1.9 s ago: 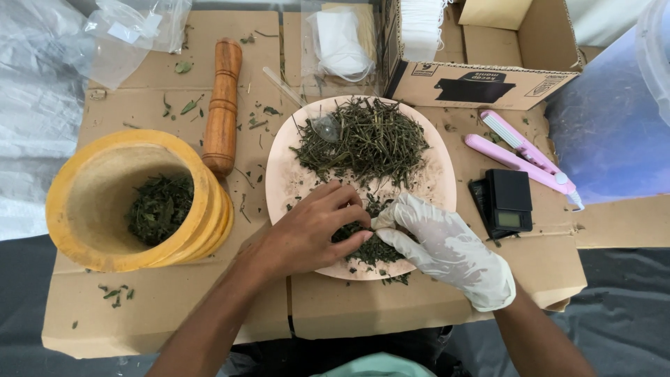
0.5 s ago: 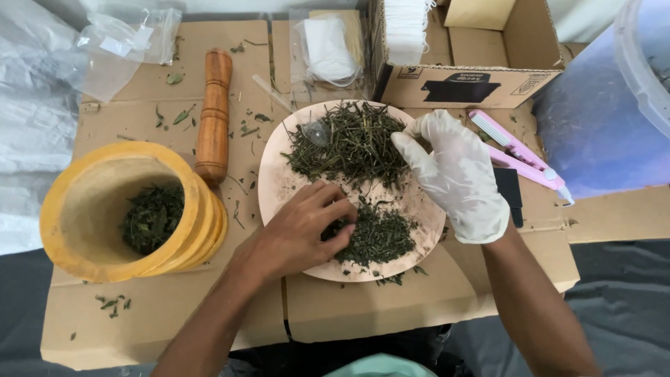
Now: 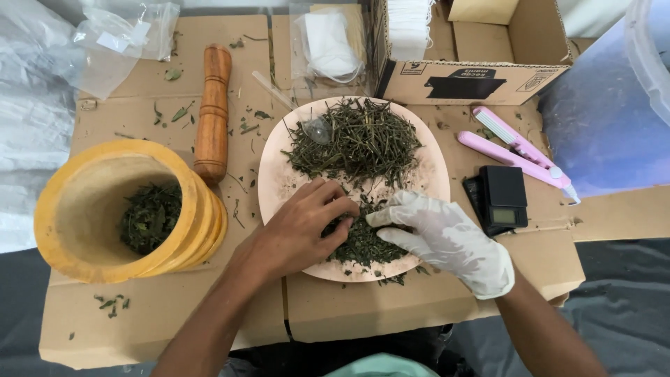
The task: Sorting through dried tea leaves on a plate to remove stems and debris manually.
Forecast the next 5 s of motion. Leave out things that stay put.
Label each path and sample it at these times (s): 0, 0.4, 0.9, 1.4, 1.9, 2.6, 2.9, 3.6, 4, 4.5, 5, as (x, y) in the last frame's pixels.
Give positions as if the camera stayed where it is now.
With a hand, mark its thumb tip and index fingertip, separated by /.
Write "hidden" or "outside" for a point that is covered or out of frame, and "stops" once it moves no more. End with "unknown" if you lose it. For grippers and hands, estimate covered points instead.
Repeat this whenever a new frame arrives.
left hand: (346, 221)/(353, 218) (349, 224)/(353, 220) (358, 233)/(361, 232) (357, 232)/(362, 232) (357, 229)/(357, 230) (347, 225)/(347, 227) (350, 227)/(351, 226) (352, 231)/(353, 230) (353, 228)/(354, 227) (362, 232)/(360, 230) (358, 236)/(358, 225)
right hand: (380, 231)/(373, 223) (376, 233)/(378, 228) (381, 233)/(383, 224) (378, 233)/(379, 226) (377, 228)/(375, 225) (399, 218)/(386, 211) (386, 235)/(384, 223) (376, 230)/(377, 225) (373, 232)/(376, 225) (376, 227)/(371, 222) (378, 227)/(378, 220)

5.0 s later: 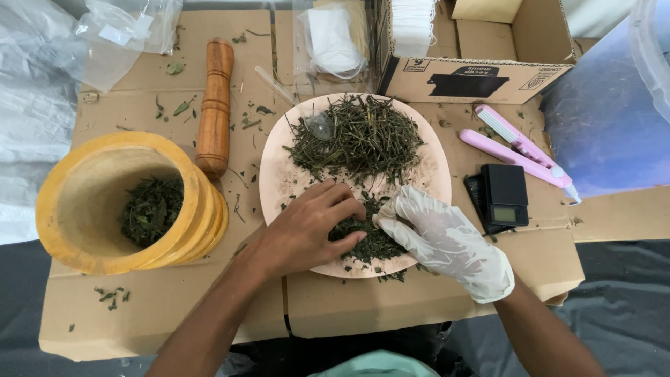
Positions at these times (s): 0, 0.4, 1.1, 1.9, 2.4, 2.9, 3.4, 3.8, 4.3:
pile of dried tea leaf fragments: (368, 237) (370, 241) (371, 231) (372, 233) (374, 231) (351, 240) (351, 240) (351, 240) (345, 237)
left hand: (359, 232)/(360, 221) (362, 230)/(365, 228) (346, 200)/(354, 191) (358, 210)/(361, 203) (360, 211)/(361, 208) (352, 204)/(350, 193) (288, 157)/(287, 189) (337, 191)/(336, 188) (332, 188)/(331, 185)
right hand: (380, 223)/(380, 217) (375, 223)/(375, 221) (407, 155)/(414, 162) (395, 219)/(391, 205) (399, 209)/(398, 192) (325, 148)/(311, 130) (91, 222)/(82, 199) (282, 174)/(276, 153) (372, 247)/(359, 220)

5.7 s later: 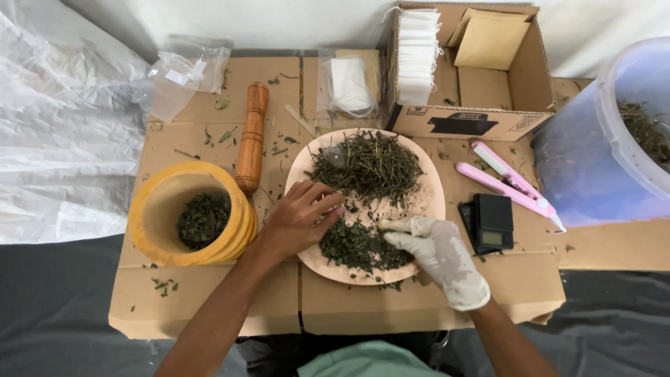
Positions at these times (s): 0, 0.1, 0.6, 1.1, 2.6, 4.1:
pile of dried tea leaf fragments: (361, 246) (362, 246) (364, 246) (344, 250) (361, 246) (360, 245)
left hand: (341, 209)/(345, 202) (344, 210)/(346, 204) (346, 214)/(348, 208) (339, 213)/(330, 218) (336, 209)/(342, 204) (336, 208)/(340, 206)
right hand: (382, 242)/(384, 226) (386, 238)/(390, 224) (381, 225)/(387, 209) (190, 199)/(175, 184) (397, 243)/(390, 221) (390, 235)/(387, 223)

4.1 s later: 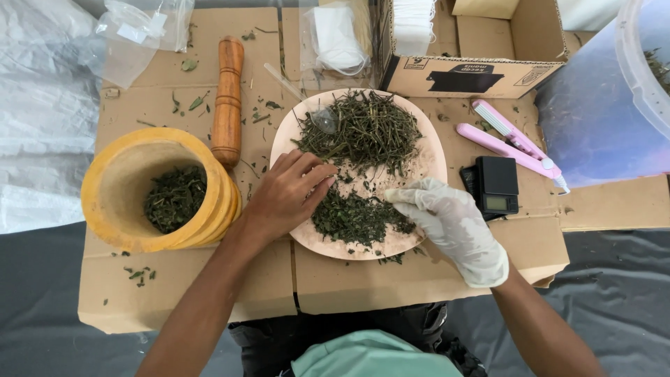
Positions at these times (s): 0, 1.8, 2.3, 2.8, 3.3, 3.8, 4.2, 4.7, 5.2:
pile of dried tea leaf fragments: (358, 218) (342, 234) (335, 217) (337, 216) (347, 221) (353, 220) (351, 220) (350, 226) (350, 226)
left hand: (329, 179)/(334, 175) (275, 159)/(273, 182) (326, 180)/(327, 179) (326, 181)/(327, 179) (329, 188)/(334, 185) (338, 200)/(345, 192) (335, 194)/(340, 189) (334, 189)/(329, 190) (331, 190)/(311, 218)
right hand: (390, 205)/(387, 192) (153, 196)/(133, 176) (350, 231)/(349, 214) (351, 226)/(345, 210) (365, 219)/(355, 207) (370, 205)/(369, 193) (368, 206)/(369, 193) (217, 150)/(212, 140) (203, 179)/(176, 171)

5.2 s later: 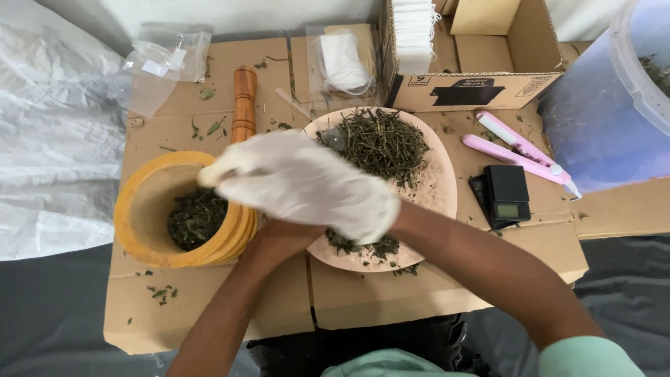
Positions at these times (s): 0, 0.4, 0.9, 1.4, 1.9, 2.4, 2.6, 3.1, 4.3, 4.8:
pile of dried tea leaf fragments: (364, 242) (364, 242) (356, 234) (357, 236) (367, 229) (375, 228) (368, 230) stops
left hand: (342, 203)/(324, 231) (336, 191)/(341, 185) (331, 182)/(337, 171) (335, 186)/(340, 177) (347, 201)/(349, 192) (363, 221)/(355, 213) (364, 219)/(350, 217) (353, 209)/(351, 213) (300, 192)/(311, 197) (345, 191)/(342, 195)
right hand: (227, 193)/(202, 187) (375, 205)/(359, 195) (349, 215)/(336, 205) (350, 217)/(342, 214) (366, 209)/(360, 194) (364, 194)/(366, 180) (351, 195)/(355, 180) (352, 195)/(358, 181) (220, 202)/(198, 184) (346, 189)/(342, 176)

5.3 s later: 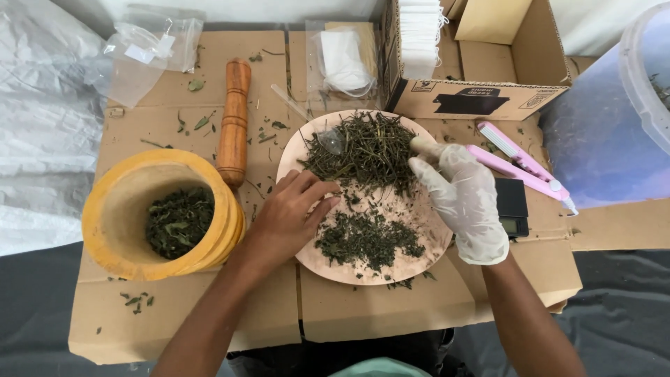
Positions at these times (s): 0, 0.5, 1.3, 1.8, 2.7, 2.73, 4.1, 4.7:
pile of dried tea leaf fragments: (367, 239) (349, 244) (355, 244) (349, 246) (356, 248) (357, 249) stops
left hand: (334, 200)/(336, 195) (320, 197)/(324, 196) (324, 199)/(327, 198) (325, 200)/(327, 197) (351, 223)/(353, 224) (348, 223)/(353, 226) (347, 213)/(345, 212) (356, 228)/(354, 224)
right hand: (406, 162)/(414, 144) (346, 223)/(334, 213) (377, 228)/(368, 221) (368, 245)/(353, 225) (378, 242)/(369, 231) (378, 242)/(368, 232) (359, 220)/(361, 210) (370, 237)/(369, 229)

